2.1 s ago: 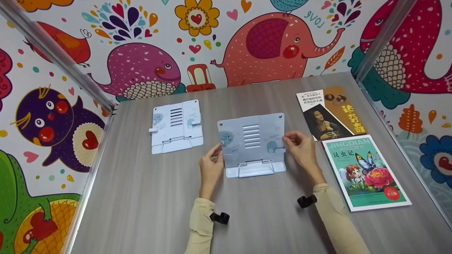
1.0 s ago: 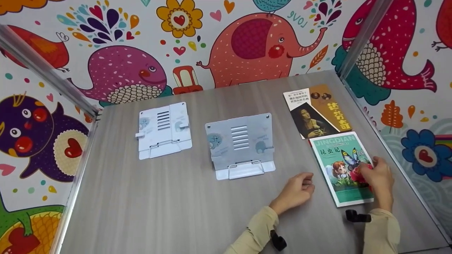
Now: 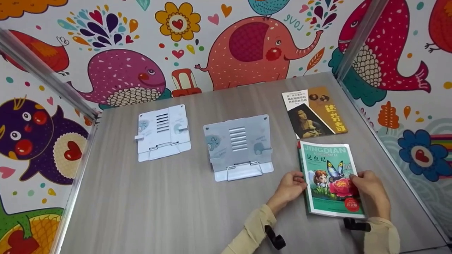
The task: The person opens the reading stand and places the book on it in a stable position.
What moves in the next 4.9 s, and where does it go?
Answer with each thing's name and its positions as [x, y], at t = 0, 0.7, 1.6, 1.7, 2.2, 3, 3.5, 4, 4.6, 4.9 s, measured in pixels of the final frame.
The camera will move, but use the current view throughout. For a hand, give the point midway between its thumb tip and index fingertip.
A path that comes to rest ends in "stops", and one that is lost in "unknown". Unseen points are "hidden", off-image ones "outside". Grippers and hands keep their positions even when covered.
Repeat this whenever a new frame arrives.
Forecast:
green book with butterfly cover: [331, 179] [315, 154] [289, 127] [286, 124] [266, 120] [244, 126] [243, 133] [241, 139] stops
left hand: [307, 184] [287, 162] [259, 138] [255, 136] [235, 132] [215, 138] [215, 145] [214, 150] [214, 152] [208, 162]
right hand: [355, 181] [338, 154] [315, 127] [312, 125] [291, 122] [269, 126] [266, 133] [263, 138] [262, 138] [269, 146]

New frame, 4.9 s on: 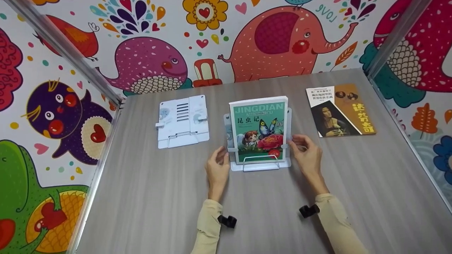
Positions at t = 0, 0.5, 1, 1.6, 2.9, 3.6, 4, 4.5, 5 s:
green book with butterfly cover: [260, 131] [260, 131] [264, 126] [276, 111] [285, 92] [285, 86] stops
pale blue metal reading stand: [260, 164] [260, 164] [264, 159] [276, 144] [282, 124] [282, 118] stops
left hand: [226, 154] [230, 163] [236, 159] [248, 146] [258, 129] [260, 124] [259, 123] [245, 133] [208, 140]
right hand: [290, 143] [289, 159] [290, 157] [296, 143] [300, 125] [299, 120] [299, 118] [280, 133] [241, 139]

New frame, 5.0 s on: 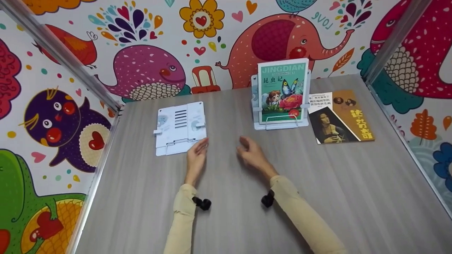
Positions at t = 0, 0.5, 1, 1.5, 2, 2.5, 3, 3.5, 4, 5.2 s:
pale blue metal reading stand: [181, 128] [181, 128] [181, 128] [181, 128] [183, 130] [189, 137] [200, 145] [215, 152] [231, 159] [249, 171]
left hand: [205, 147] [162, 156] [156, 155] [159, 153] [161, 156] [166, 165] [178, 175] [190, 183] [203, 190] [214, 189]
right hand: [238, 146] [213, 149] [203, 150] [202, 151] [205, 152] [213, 154] [228, 161] [246, 172] [263, 181] [284, 193]

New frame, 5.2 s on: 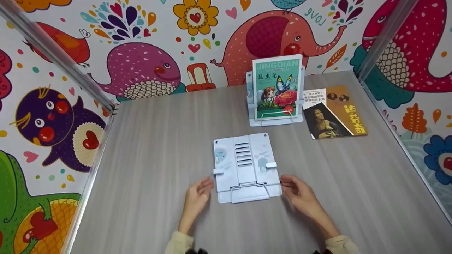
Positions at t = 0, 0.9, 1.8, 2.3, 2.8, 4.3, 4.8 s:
left hand: [210, 186] [215, 154] [220, 153] [219, 153] [220, 153] [220, 155] [219, 161]
right hand: [280, 187] [267, 192] [274, 191] [274, 193] [273, 193] [275, 190] [282, 159]

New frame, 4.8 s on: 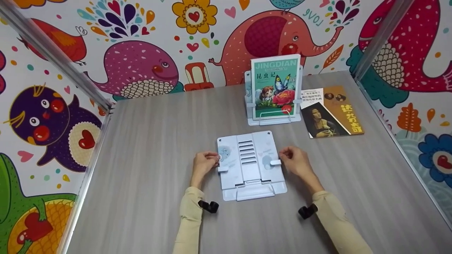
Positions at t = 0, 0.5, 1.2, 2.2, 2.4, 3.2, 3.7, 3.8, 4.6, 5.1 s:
pale blue metal reading stand: [249, 164] [250, 164] [252, 158] [252, 157] [252, 157] [248, 162] [245, 164] [244, 164] [241, 167] [240, 167]
left hand: [218, 160] [218, 159] [219, 153] [219, 148] [219, 147] [217, 144] [217, 143] [216, 142] [219, 141] [222, 137]
right hand: [281, 158] [278, 154] [283, 152] [286, 157] [285, 161] [278, 180] [271, 188] [269, 190] [259, 198] [252, 199]

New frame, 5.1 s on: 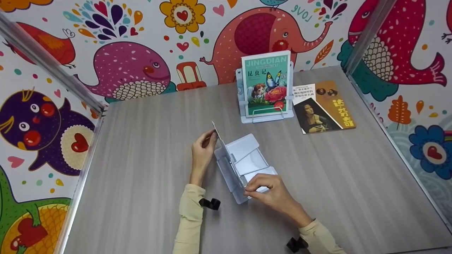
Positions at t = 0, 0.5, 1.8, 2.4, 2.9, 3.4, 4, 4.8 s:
pale blue metal reading stand: [233, 164] [231, 166] [233, 165] [242, 162] [246, 161] stops
left hand: [215, 136] [218, 132] [222, 132] [235, 128] [242, 127] [242, 127] [240, 126] [231, 131]
right hand: [246, 196] [241, 197] [254, 173] [257, 171] [257, 170] [256, 171] [257, 172] [274, 166]

